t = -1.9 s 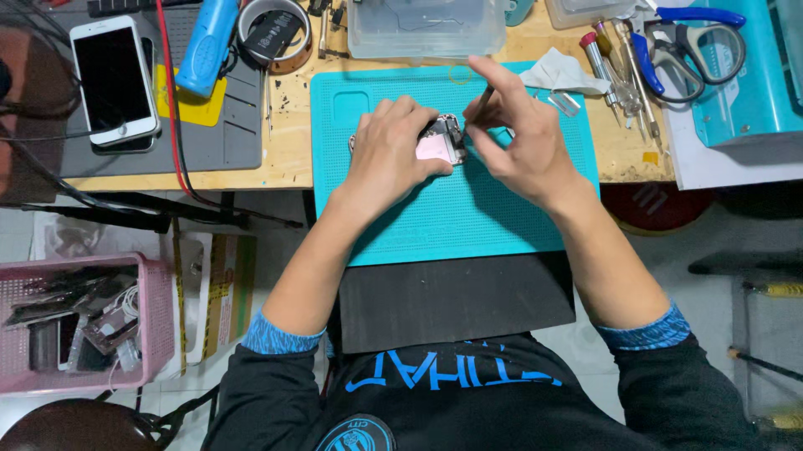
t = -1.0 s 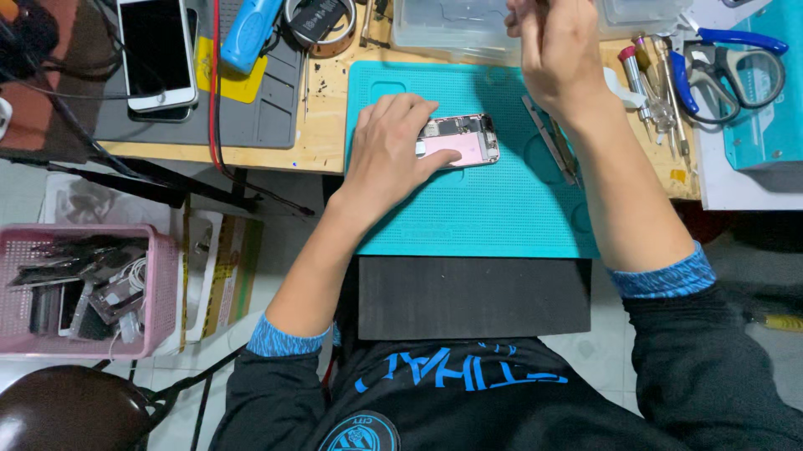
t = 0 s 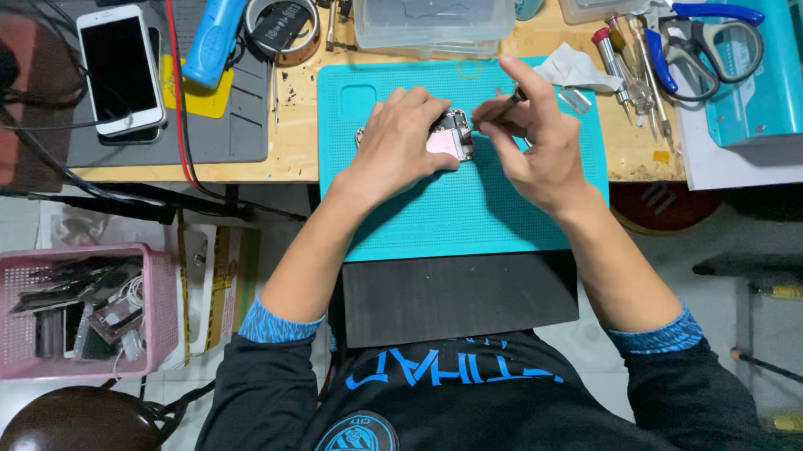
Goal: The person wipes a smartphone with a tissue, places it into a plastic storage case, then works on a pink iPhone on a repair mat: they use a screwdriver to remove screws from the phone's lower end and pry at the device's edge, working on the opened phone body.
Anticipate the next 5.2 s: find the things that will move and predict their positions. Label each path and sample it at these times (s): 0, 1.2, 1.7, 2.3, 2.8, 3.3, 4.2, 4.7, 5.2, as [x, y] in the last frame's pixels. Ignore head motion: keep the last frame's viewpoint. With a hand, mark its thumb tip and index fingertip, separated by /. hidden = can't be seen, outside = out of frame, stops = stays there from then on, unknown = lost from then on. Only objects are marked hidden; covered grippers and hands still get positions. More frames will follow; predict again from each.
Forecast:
brass precision screwdriver: [498, 109] [493, 108] [483, 112] [470, 105] [472, 106] [477, 104] stops
left hand: [452, 169]/[447, 109] [457, 169]/[457, 105] [455, 166]/[464, 111] [455, 165]/[459, 102] [456, 164]/[458, 112] stops
right hand: [489, 124]/[508, 60] [478, 124]/[491, 64] [464, 126]/[477, 71] [468, 124]/[461, 70] [471, 124]/[464, 71] [469, 123]/[470, 66] [473, 126]/[479, 59] stops

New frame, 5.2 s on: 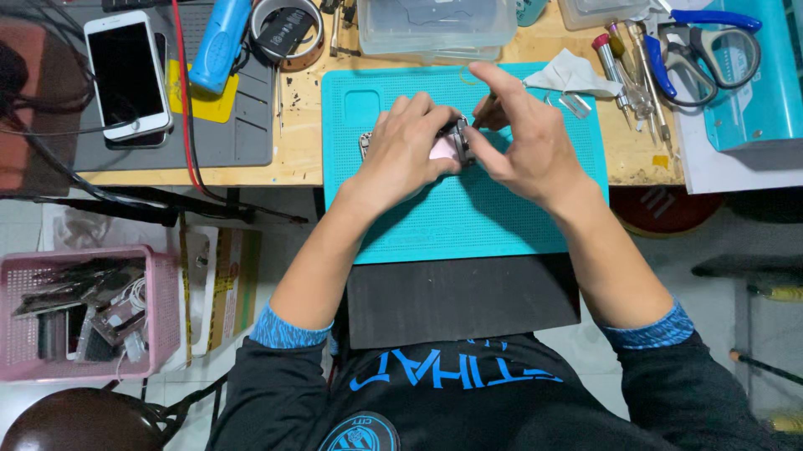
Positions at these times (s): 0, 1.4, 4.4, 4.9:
opened pink iPhone body: [438, 147] [439, 143] [423, 149] [422, 150]
brass precision screwdriver: [483, 109] [489, 107] outside [460, 110]
clear plastic parts case: [435, 19] [435, 19] [382, 67] [344, 94]
left hand: [455, 172]/[457, 120] [456, 170]/[456, 107] [344, 122]/[334, 117] [297, 130]/[286, 121]
right hand: [471, 130]/[480, 66] [475, 129]/[487, 59] outside [451, 170]/[451, 110]

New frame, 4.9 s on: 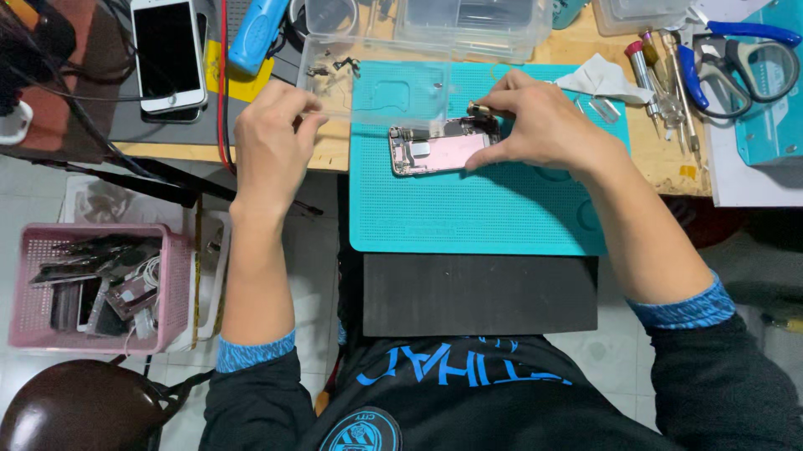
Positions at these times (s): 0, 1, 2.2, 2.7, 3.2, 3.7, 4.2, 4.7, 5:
opened pink iPhone body: [445, 147] [496, 138] [500, 162] [502, 162] [502, 162] [504, 160] [513, 145] stops
brass precision screwdriver: [486, 110] [534, 128] [602, 109] [610, 118] [599, 117] [596, 126] [598, 133] [587, 142] [587, 143]
clear plastic parts case: [374, 85] [369, 102] [358, 99] stops
left hand: [323, 118]/[314, 108] [376, 141]/[367, 134] [507, 198]/[506, 134] [508, 195]/[505, 131] [508, 193]/[503, 133] [510, 189]/[504, 127] [514, 171]/[507, 125] stops
right hand: [472, 169]/[476, 109] [529, 173]/[552, 122] [576, 117]/[586, 107] [589, 131]/[653, 72] [578, 132]/[632, 77] [573, 145]/[624, 86] [574, 147]/[621, 97] [567, 155]/[609, 109] [566, 157]/[606, 111]

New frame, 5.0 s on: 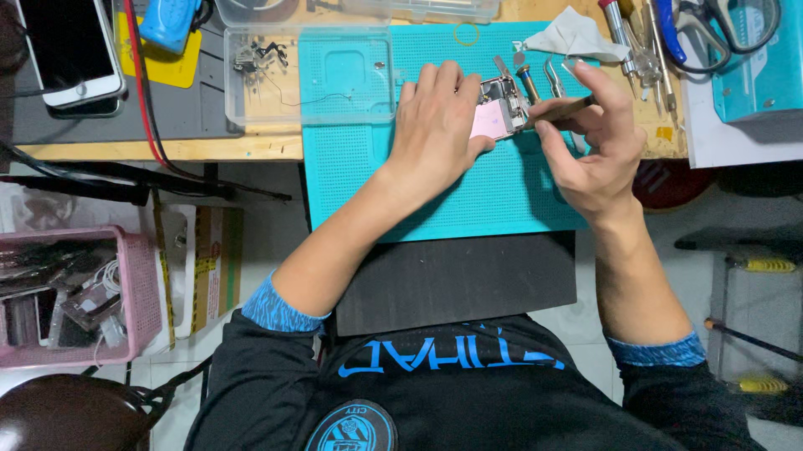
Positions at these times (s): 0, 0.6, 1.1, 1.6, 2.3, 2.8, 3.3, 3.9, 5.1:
brass precision screwdriver: [562, 109] [539, 104] [534, 93] [533, 90] [544, 94] [543, 99] [551, 96] [551, 99] [334, 1]
left hand: [488, 146]/[476, 92] [484, 147]/[472, 87] [480, 147]/[468, 97] [480, 149]/[466, 105] [481, 147]/[467, 107] [482, 149]/[466, 107] [483, 147]/[467, 99] [486, 146]/[467, 95] [501, 132]/[482, 79]
right hand: [540, 125]/[580, 73] [528, 114]/[535, 79] [522, 99]/[532, 58] [516, 107]/[526, 45] [524, 111]/[550, 48] [529, 122]/[548, 61] [523, 120]/[564, 55] [531, 117]/[571, 52] outside/[326, 9]

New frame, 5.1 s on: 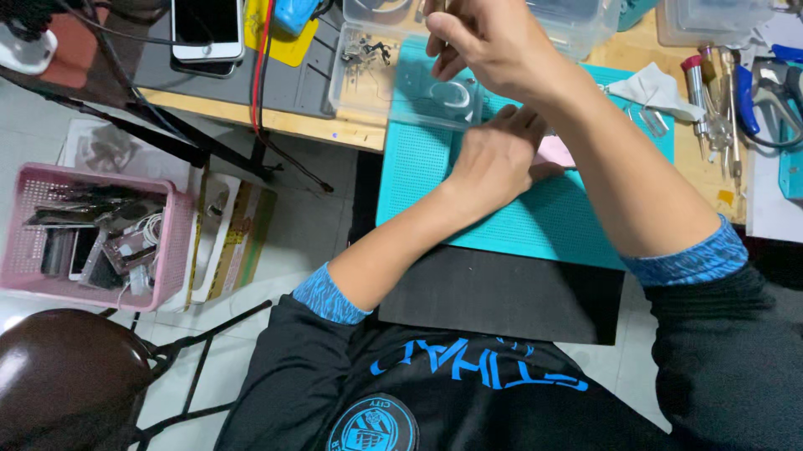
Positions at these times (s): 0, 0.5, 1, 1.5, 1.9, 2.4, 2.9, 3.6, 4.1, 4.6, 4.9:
opened pink iPhone body: [548, 150] [546, 148] [537, 149] [535, 149] [534, 148] [534, 145] [534, 145] [534, 147] [534, 147] stops
brass precision screwdriver: [438, 19] [656, 97] [627, 147] [621, 140] [620, 131] [614, 123] [617, 125] stops
left hand: [558, 168]/[550, 115] [547, 178]/[541, 129] [539, 181]/[536, 128] [538, 181]/[535, 127] [534, 181]/[532, 123] [536, 179]/[536, 122] [538, 178]/[536, 121] [538, 179]/[538, 119] [538, 179]/[537, 119] [510, 175]/[507, 127] [513, 175]/[505, 133]
right hand: [425, 12]/[428, 24] [630, 111]/[656, 84] [608, 155]/[659, 115] [588, 142]/[632, 101] [600, 132]/[635, 88] [592, 133]/[627, 90] [591, 135]/[635, 79] [589, 141]/[632, 83] [593, 144]/[636, 91] stops

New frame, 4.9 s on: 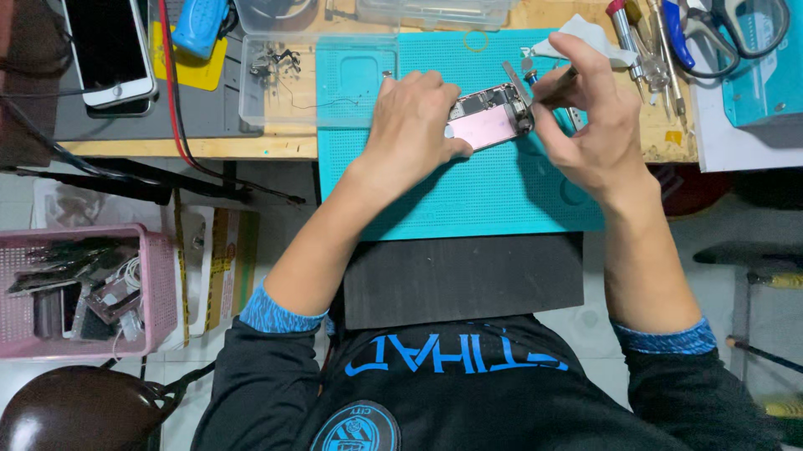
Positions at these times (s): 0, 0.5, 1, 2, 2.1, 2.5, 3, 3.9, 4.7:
brass precision screwdriver: [553, 89] [556, 89] [484, 22] [577, 94] [573, 99] [566, 103] [564, 102] [560, 88] [549, 92]
left hand: [467, 152]/[449, 112] [469, 153]/[453, 112] [460, 139]/[463, 113] [490, 148]/[472, 109] [487, 150]/[471, 106] [484, 151]/[471, 102] [483, 150]/[469, 105] [481, 149]/[462, 109] [479, 148]/[461, 112]
right hand: [539, 105]/[563, 44] [534, 109]/[568, 44] [487, 32]/[482, 22] [559, 110]/[599, 51] [557, 113]/[594, 59] [550, 118]/[586, 66] [544, 115]/[577, 63] [547, 99]/[560, 53] [545, 109]/[548, 62]

